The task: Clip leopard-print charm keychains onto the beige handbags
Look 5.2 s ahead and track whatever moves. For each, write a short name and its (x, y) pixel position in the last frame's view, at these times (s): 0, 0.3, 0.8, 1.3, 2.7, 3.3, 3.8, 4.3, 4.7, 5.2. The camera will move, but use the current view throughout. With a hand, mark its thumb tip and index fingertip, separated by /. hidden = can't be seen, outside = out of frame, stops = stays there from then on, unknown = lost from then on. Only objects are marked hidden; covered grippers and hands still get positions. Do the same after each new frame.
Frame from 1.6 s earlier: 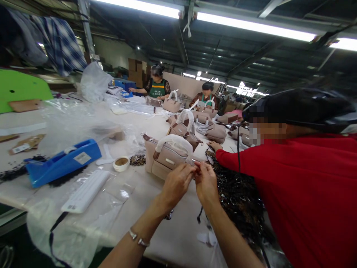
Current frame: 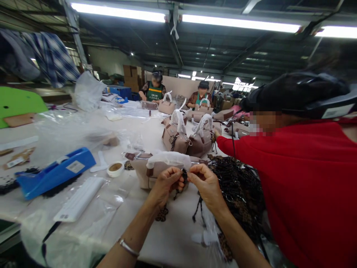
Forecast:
beige handbag with wrapped handles: (157, 170) (157, 170) (157, 170) (157, 170) (165, 147) (166, 135) (167, 129) stops
leopard charm keychain with braided cord: (181, 184) (180, 184) (179, 185) (177, 184) (158, 151) (159, 138) (160, 130) stops
beige handbag with wrapped handles: (201, 142) (201, 142) (201, 142) (201, 142) (201, 142) (196, 134) (193, 129) stops
clear plastic wrapper with white strip: hidden hidden hidden hidden hidden hidden hidden (207, 218) (215, 235) (218, 224)
left hand: (183, 172)/(181, 177) (182, 171)/(181, 176) (181, 171)/(179, 176) (182, 172)/(180, 176) (162, 153)/(158, 147) unknown
right hand: (188, 174)/(190, 173) (186, 175)/(188, 177) (185, 175)/(188, 175) (183, 174)/(189, 172) (201, 150)/(204, 146) unknown

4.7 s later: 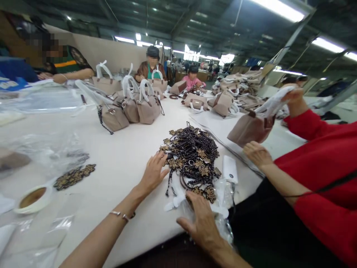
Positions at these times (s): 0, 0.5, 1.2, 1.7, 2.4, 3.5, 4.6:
crumpled clear plastic wrapper: (222, 216) (222, 216) (220, 217) (202, 186) (126, 167) stops
clear plastic wrapper with white strip: (181, 203) (183, 191) (189, 200) (180, 203) (180, 223) (183, 172) (197, 155)
pile of leopard charm keychains: (191, 155) (191, 155) (191, 155) (191, 155) (189, 149) (190, 149) (188, 141)
left hand: (167, 168)/(167, 155) (175, 181)/(176, 168) (184, 204)/(193, 198) (181, 205)/(187, 201) (181, 202)/(181, 205) (198, 195)/(199, 184) (195, 159)/(187, 150)
right hand: (181, 219)/(185, 194) (189, 197)/(187, 184) (222, 217)/(222, 220) (196, 194)/(189, 199) (197, 175)/(196, 166) (190, 173)/(194, 175) (198, 156)/(198, 161)

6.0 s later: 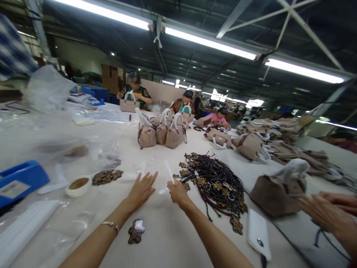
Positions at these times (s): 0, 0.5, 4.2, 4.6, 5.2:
beige handbag with wrapped handles: (175, 136) (175, 136) (180, 139) (174, 146) (161, 158)
leopard charm keychain with braided cord: hidden hidden (183, 146) (179, 152) (171, 164)
crumpled clear plastic wrapper: (144, 169) (128, 167) hidden hidden hidden
clear plastic wrapper with white strip: (167, 179) (161, 176) hidden hidden hidden
right hand: (170, 180)/(168, 187) (179, 168)/(178, 165) (168, 134)/(167, 131) unknown

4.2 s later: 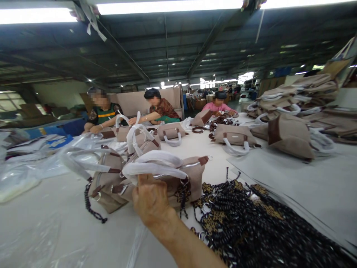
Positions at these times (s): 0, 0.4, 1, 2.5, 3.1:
beige handbag with wrapped handles: (170, 182) (156, 216) outside hidden hidden
leopard charm keychain with braided cord: (182, 194) (175, 224) outside hidden hidden

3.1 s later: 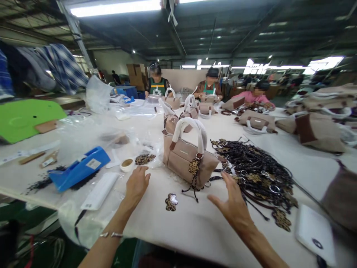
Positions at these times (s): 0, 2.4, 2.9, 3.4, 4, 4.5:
beige handbag with wrapped handles: (189, 162) (187, 142) (175, 148) (186, 151) (180, 150) (171, 153)
leopard charm keychain with braided cord: (194, 170) (192, 154) (177, 149) (186, 151) (181, 153) (168, 158)
right hand: (212, 193)/(221, 173) (205, 151)/(209, 152) (188, 150)/(194, 153) (198, 153)/(203, 154) (194, 155)/(198, 156) (179, 164)/(184, 159)

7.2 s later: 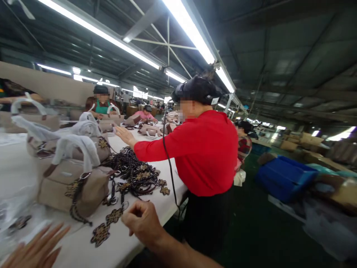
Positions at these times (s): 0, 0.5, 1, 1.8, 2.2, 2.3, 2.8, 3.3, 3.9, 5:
leopard charm keychain with braided cord: (75, 191) (75, 191) (75, 191) (82, 193) (81, 195) (81, 193) (88, 194) (84, 189) (86, 193) (84, 195)
right hand: (122, 217)/(127, 221) (112, 245)/(114, 253) (86, 211)/(86, 217) (87, 182)/(84, 186) (88, 182)/(85, 188) (86, 182)/(84, 188) (91, 178)/(85, 182) (83, 179)/(83, 182) (84, 180)/(85, 185) (85, 180)/(88, 185)

